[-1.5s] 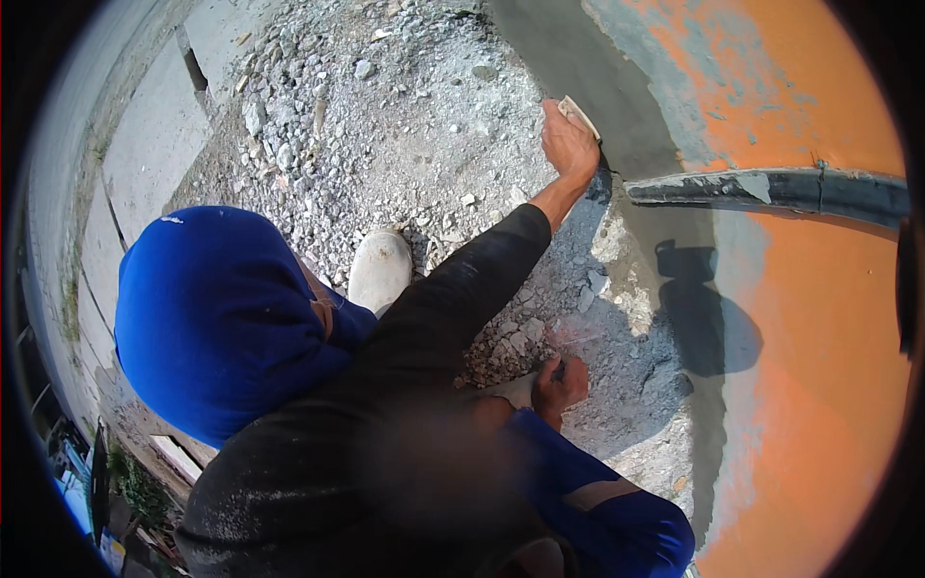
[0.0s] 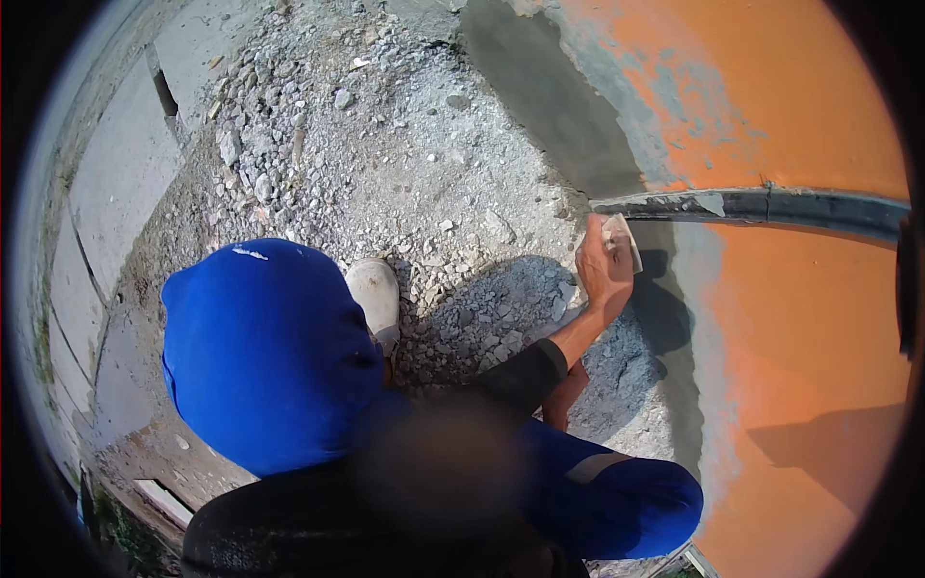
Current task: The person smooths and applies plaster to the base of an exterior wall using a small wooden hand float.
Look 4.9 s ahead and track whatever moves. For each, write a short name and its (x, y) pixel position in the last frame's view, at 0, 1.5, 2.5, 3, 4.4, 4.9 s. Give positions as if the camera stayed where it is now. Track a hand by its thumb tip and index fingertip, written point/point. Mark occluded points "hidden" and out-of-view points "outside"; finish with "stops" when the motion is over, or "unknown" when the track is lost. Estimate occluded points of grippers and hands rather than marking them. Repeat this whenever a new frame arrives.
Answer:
small wooden hand float: (620, 240) (601, 264) (624, 241) (603, 267) (616, 250) (630, 229)
left hand: (616, 229)/(609, 226) (560, 270)/(556, 248) (590, 363)/(597, 330) (576, 367)/(590, 324) (598, 236)/(587, 222) (617, 213)/(588, 203)
right hand: (552, 350)/(556, 349) (595, 266)/(603, 269) (624, 232)/(630, 238) (610, 264)/(607, 266) (610, 247)/(614, 250) (621, 219)/(620, 235)

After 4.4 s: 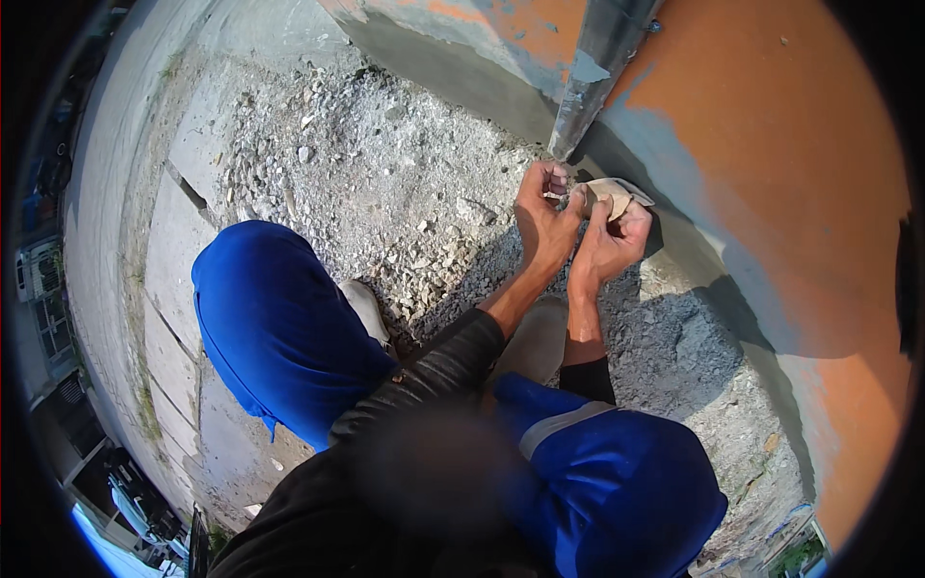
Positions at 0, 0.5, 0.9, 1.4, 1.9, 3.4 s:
small wooden hand float: (616, 195) (617, 164) (621, 168) (610, 168) (615, 202) (609, 204)
left hand: (586, 185)/(567, 174) (591, 151)/(550, 152) (592, 155)/(545, 144) (555, 191)/(540, 202) (599, 82)/(577, 107) (536, 356)/(559, 324)
right hand: (606, 194)/(615, 196) (601, 156)/(610, 175) (600, 159)/(606, 179) (600, 170)/(609, 180) (598, 189)/(608, 187) (615, 204)/(616, 201)

